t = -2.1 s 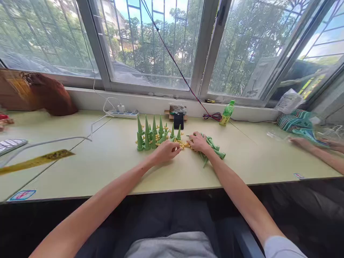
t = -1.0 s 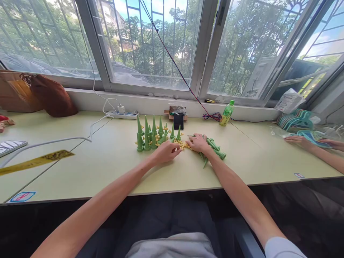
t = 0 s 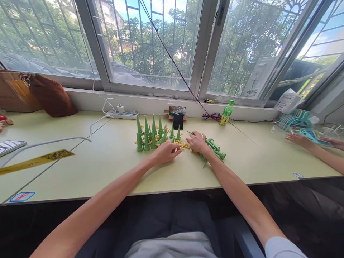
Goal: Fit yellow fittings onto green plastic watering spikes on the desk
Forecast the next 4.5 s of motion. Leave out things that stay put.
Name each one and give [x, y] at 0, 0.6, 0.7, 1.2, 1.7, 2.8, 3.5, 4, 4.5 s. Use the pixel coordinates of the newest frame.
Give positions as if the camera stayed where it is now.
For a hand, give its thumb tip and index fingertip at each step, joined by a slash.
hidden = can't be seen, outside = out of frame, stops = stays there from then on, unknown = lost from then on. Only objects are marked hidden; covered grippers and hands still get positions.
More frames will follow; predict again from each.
green plastic watering spike: [192, 135] [190, 131] [189, 133] [180, 141] [181, 143] [178, 135] stops
left hand: [181, 151]/[179, 155] [181, 148]/[178, 153] [180, 145]/[179, 148] [183, 148]/[180, 145] [182, 144]/[182, 143] [179, 143]/[179, 138] [181, 142]/[179, 139] [179, 140]/[178, 137] [177, 141]/[178, 136]
right hand: [187, 138]/[188, 137] [194, 129]/[190, 122] [193, 129]/[187, 125] [185, 136]/[178, 134] [185, 137]/[178, 132] [182, 143]/[179, 142] [179, 149]/[180, 149] [180, 147]/[181, 146] [179, 140]/[181, 140]

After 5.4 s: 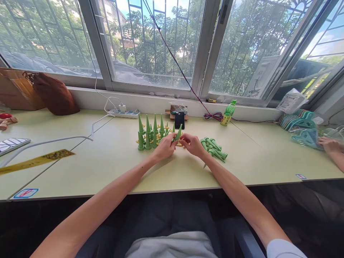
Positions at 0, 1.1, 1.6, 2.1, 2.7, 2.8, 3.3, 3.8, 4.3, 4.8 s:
left hand: [178, 141]/[180, 136] [179, 142]/[180, 139] [180, 142]/[178, 141] [179, 142]/[174, 145] [181, 142]/[178, 144] stops

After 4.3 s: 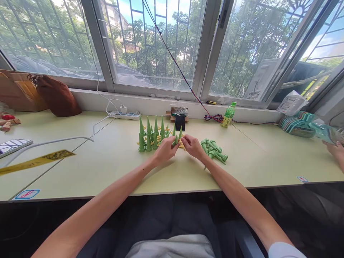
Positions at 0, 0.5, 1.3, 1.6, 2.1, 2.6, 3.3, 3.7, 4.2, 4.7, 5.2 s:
green plastic watering spike: [176, 140] [176, 140] [176, 140] [175, 141] [175, 142] [177, 140] [180, 138] [181, 140] stops
left hand: [180, 144]/[178, 146] [181, 145]/[179, 146] [182, 146]/[179, 147] [184, 143]/[179, 145] [185, 143]/[179, 145] [180, 147]/[180, 143] [179, 137]/[178, 137] [181, 137]/[178, 147] [183, 140]/[179, 143] stops

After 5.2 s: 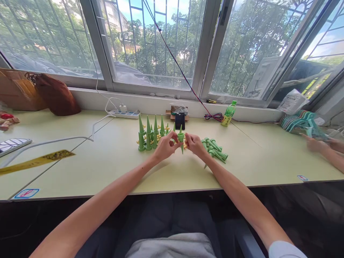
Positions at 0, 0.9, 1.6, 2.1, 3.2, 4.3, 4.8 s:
left hand: [183, 143]/[177, 140] [176, 131]/[182, 150] [180, 135]/[184, 148] [183, 138]/[181, 148] [184, 146]/[182, 146] [178, 132]/[183, 149] [181, 137]/[184, 151]

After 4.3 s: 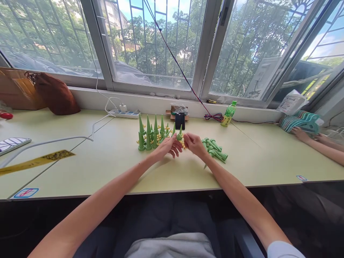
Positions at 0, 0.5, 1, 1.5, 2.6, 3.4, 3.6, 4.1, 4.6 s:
green plastic watering spike: [180, 137] [183, 141] [183, 144] [179, 140] stops
left hand: [178, 132]/[183, 149] [181, 137]/[183, 151] [184, 144]/[181, 149] [185, 146]/[179, 148] [180, 133]/[181, 146] [183, 141]/[178, 146] [182, 142]/[179, 145] stops

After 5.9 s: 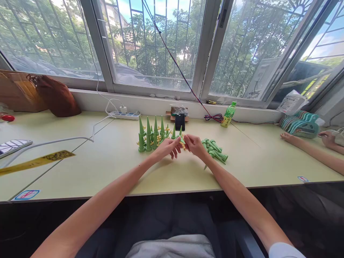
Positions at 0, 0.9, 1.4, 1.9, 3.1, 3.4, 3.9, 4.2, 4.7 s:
left hand: [181, 137]/[183, 149] [185, 146]/[182, 150] [184, 148]/[181, 148] [181, 143]/[178, 145] [184, 145]/[180, 147] [184, 145]/[181, 147] [182, 143]/[181, 142] [182, 137]/[179, 146] [182, 138]/[183, 152]

